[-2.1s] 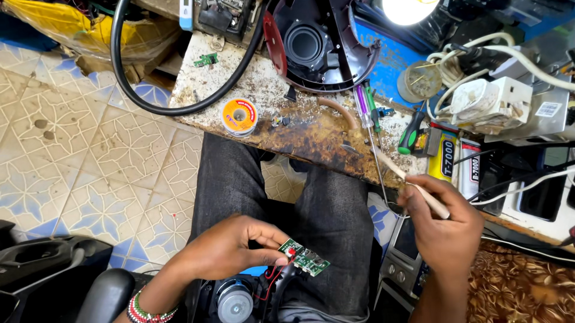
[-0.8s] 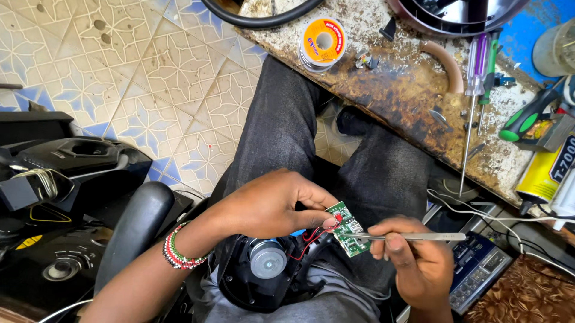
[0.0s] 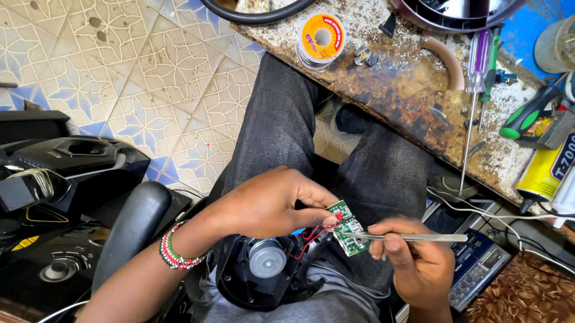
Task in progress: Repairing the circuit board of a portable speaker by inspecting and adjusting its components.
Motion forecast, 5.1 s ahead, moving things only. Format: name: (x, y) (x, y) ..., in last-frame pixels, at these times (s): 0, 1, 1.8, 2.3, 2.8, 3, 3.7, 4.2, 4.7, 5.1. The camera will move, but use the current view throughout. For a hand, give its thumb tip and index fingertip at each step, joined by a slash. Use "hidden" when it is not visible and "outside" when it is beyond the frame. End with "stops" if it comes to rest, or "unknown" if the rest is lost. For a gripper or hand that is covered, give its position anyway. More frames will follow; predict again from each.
metal tweezers: (409, 237) (404, 229) (403, 229) (409, 235) (423, 237) (421, 233) (418, 242) (429, 249) (413, 242) (408, 241)
right hand: (392, 236)/(374, 231) (372, 233)/(369, 225) (373, 234)/(368, 228) (390, 241)/(382, 231) (400, 246)/(396, 235) (396, 244)/(393, 233) (392, 246)/(391, 238) (403, 256)/(396, 252) (373, 244)/(379, 240) (370, 242)/(373, 237)

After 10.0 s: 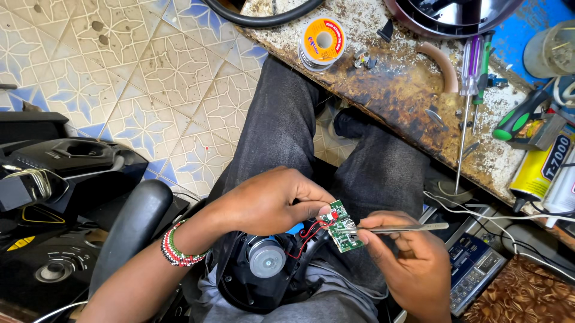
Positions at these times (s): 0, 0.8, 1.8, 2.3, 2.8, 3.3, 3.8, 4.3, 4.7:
green circuit board with red connector: (342, 226) (342, 226) (308, 156) (310, 156) (300, 158) (306, 158) (302, 159) (296, 160) (297, 159)
metal tweezers: (395, 229) (394, 228) (496, 136) (496, 142) stops
left hand: (330, 212)/(339, 222) (329, 211)/(341, 221) (285, 161)/(297, 151) (286, 170)/(294, 162) (284, 176)/(284, 166) (284, 179)/(285, 168) stops
right hand: (363, 233)/(365, 226) (363, 233)/(365, 226) (486, 155)/(505, 147) (298, 187)/(307, 177) (293, 185)/(299, 187) (312, 189)/(304, 182) (301, 187)/(299, 183) (296, 181)/(298, 173) (293, 180)/(295, 172)

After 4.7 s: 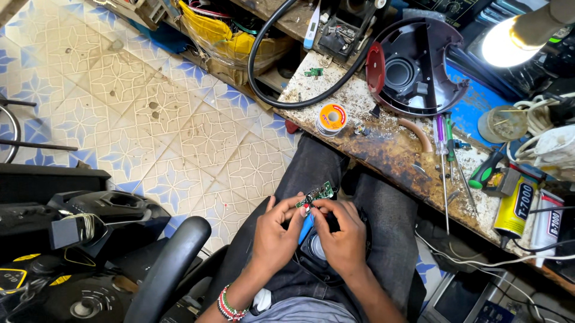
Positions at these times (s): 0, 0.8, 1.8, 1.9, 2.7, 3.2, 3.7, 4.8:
right hand: (314, 211)/(315, 204) (314, 208)/(315, 210) (310, 229)/(314, 208) (304, 225)/(315, 211) (316, 211)/(316, 209) stops

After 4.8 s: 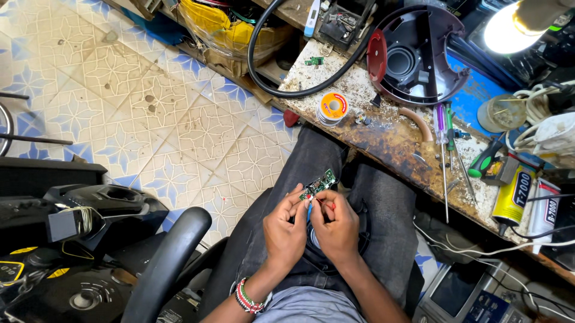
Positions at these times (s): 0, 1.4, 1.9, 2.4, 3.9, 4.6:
green circuit board with red connector: (319, 185) (382, 238) (389, 243) (396, 251) (350, 200) (341, 189)
left hand: (304, 202)/(309, 196) (359, 240)/(370, 220) (368, 240)/(378, 215) (372, 252)/(382, 220) (358, 192)/(358, 194) (363, 191)/(352, 188)
right hand: (317, 201)/(319, 197) (404, 252)/(423, 213) (408, 263)/(433, 225) (416, 281)/(436, 233) (440, 200)/(441, 193) (442, 155)/(444, 149)

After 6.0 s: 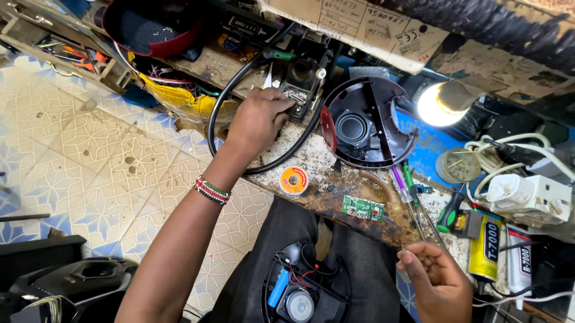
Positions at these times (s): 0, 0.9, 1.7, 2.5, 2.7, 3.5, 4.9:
small black connector piece: hidden hidden hidden (363, 286) (361, 291) (368, 296) outside
left hand: (282, 115)/(293, 102) (296, 94)/(293, 81) (309, 136)/(309, 129) (364, 296)/(364, 286) (364, 300)/(364, 290) (355, 296)/(353, 275) outside/(373, 317)
right hand: (406, 254)/(407, 250) (409, 260)/(408, 254) (404, 271)/(404, 265) (374, 299)/(374, 280) (367, 298)/(365, 280) (381, 307)/(381, 297) outside/(385, 320)

